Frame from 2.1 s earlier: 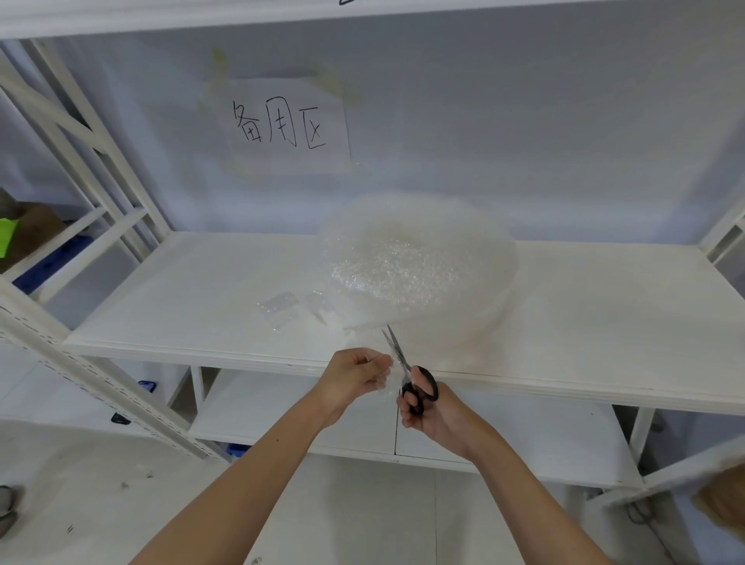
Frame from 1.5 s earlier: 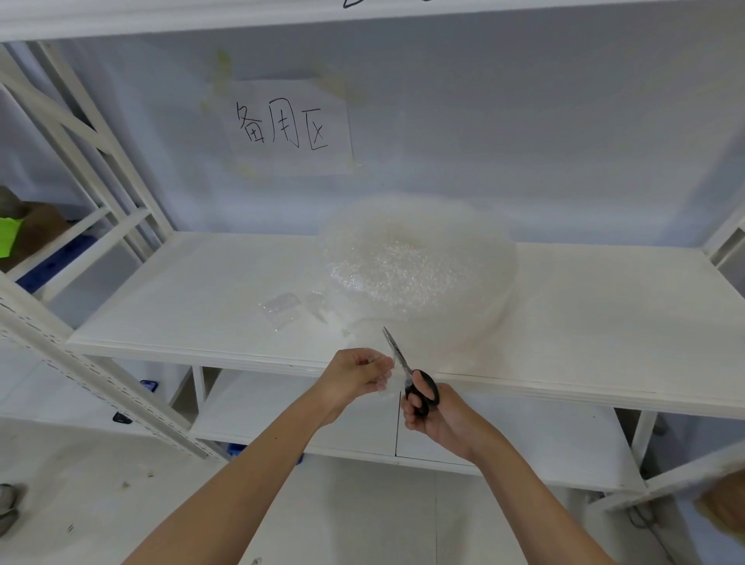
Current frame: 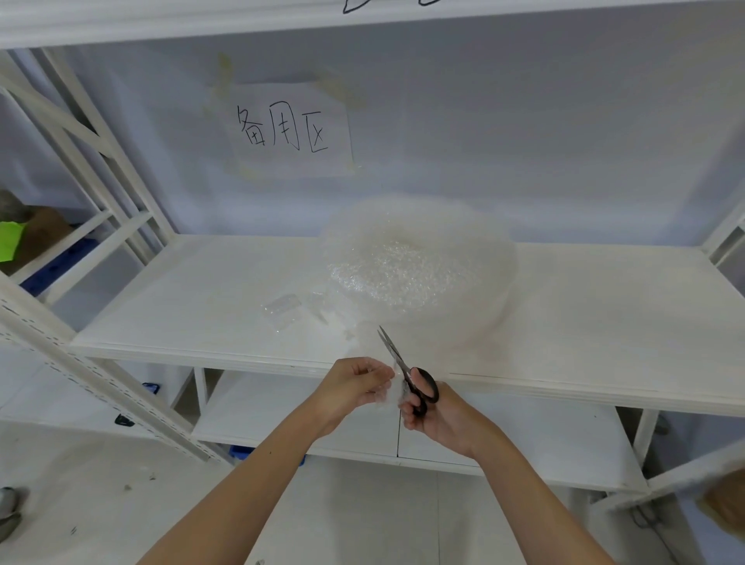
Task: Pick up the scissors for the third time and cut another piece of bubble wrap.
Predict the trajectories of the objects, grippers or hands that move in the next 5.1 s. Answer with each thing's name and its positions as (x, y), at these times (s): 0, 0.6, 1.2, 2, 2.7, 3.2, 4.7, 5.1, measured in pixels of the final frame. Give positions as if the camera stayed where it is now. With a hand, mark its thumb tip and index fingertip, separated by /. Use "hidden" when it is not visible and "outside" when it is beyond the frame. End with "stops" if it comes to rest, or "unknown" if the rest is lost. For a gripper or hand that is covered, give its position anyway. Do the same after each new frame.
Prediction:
black-handled scissors: (409, 374) (408, 372) (407, 364) (408, 362) (405, 362) (404, 362) (409, 347) (536, 315)
left hand: (390, 371)/(394, 377) (396, 377)/(401, 384) (395, 382)/(402, 389) (381, 334)/(389, 355) (378, 332)/(380, 341) (381, 346)/(385, 356) (378, 353)/(386, 360) (387, 335)/(394, 343)
right hand: (403, 372)/(409, 391) (403, 365)/(404, 392) (401, 359)/(407, 387) (400, 356)/(410, 386) (398, 361)/(411, 390) (397, 358)/(406, 387) (401, 360)/(397, 373) (520, 316)/(518, 341)

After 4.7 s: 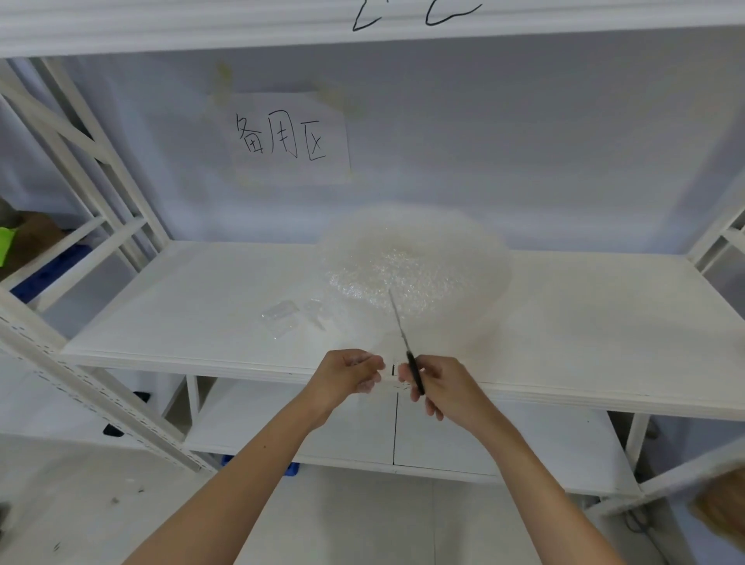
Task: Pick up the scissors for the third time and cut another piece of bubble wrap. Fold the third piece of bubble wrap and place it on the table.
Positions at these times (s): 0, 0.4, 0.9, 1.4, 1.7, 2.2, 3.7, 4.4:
black-handled scissors: (409, 353) (532, 321) (532, 338) (528, 337) (525, 329) (514, 334) stops
small bubble wrap piece: (387, 375) (384, 365) (382, 359) (385, 354) (385, 354) (380, 353) (303, 333) (282, 310)
left hand: (378, 359)/(386, 367) (387, 341)/(394, 349) (380, 333)/(387, 340) (381, 327)/(388, 332) (383, 324)/(390, 330) (377, 321)/(384, 328) (292, 312)/(301, 313) (276, 305)/(281, 293)
right hand: (402, 367)/(398, 379) (517, 323)/(514, 347) (531, 345)/(535, 365) (530, 349)/(531, 360) (526, 339)/(531, 350) (519, 306)/(513, 321) (312, 313)/(305, 306) (289, 300)/(285, 293)

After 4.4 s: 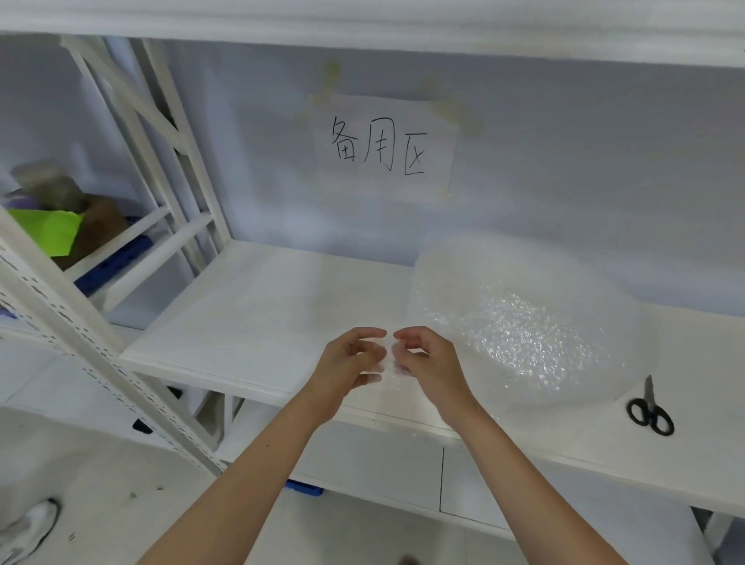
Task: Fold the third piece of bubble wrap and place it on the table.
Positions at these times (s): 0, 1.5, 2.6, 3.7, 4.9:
small bubble wrap piece: (389, 355) (282, 327) (303, 319) (310, 317) (281, 320)
small bubble wrap piece: hidden (352, 337) (313, 318) (315, 319) hidden
left hand: (382, 349)/(387, 334) (270, 313)/(275, 317) (303, 300)/(307, 290) (303, 298)/(312, 307) (271, 319)/(270, 317)
right hand: (398, 345)/(394, 336) (360, 342)/(365, 333) (311, 312)/(315, 315) (312, 311)/(320, 326) (391, 350)/(394, 345)

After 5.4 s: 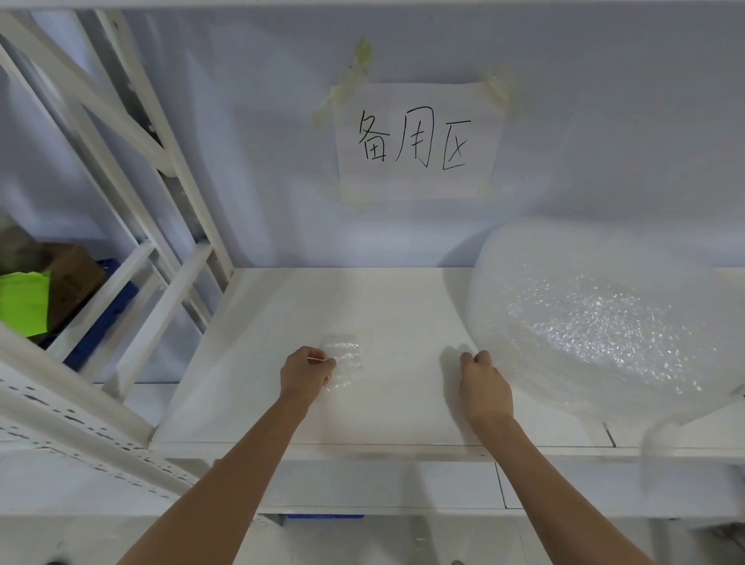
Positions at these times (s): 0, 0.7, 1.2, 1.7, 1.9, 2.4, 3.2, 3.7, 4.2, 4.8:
small bubble wrap piece: (342, 361) (341, 358) (344, 359) (345, 359) (347, 359) (371, 361) (382, 365) (395, 359) (403, 355) (406, 355)
small bubble wrap piece: (473, 355) (391, 358) (384, 353) (386, 355) (389, 353) (408, 348) (406, 354) stops
left hand: (331, 361)/(326, 360) (331, 349)/(318, 348) (331, 339)/(320, 338) (342, 346)/(321, 331) (340, 348)/(335, 342) (364, 352)/(361, 356) (368, 335)/(365, 340) (393, 342)/(393, 341) (399, 346)/(398, 352) (402, 354)/(399, 325)
right hand: (480, 382)/(469, 364) (403, 345)/(399, 343) (397, 342)/(394, 337) (401, 344)/(398, 339) (404, 342)/(401, 338) (424, 335)/(422, 333) (420, 340)/(416, 337) (414, 343)/(415, 336) (415, 344)/(416, 325) (414, 355)/(412, 345)

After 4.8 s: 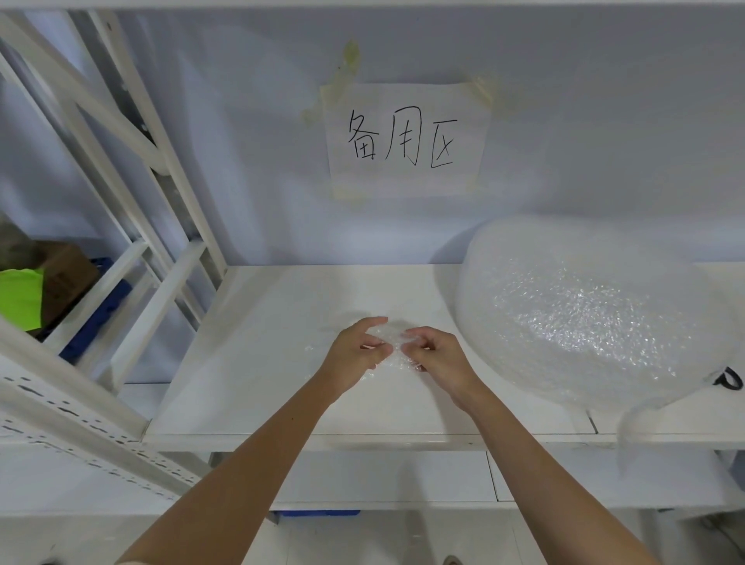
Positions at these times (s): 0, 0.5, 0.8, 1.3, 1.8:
small bubble wrap piece: (395, 347) (397, 346) (399, 344) (364, 354) (355, 354)
left hand: (391, 345)/(388, 317) (388, 337)/(391, 339) (386, 337)/(383, 332) (328, 331)/(341, 327) (315, 336)/(331, 330)
right hand: (402, 347)/(401, 337) (403, 343)/(403, 345) (408, 348)/(407, 352) (408, 355)/(416, 352) (408, 351)/(423, 370)

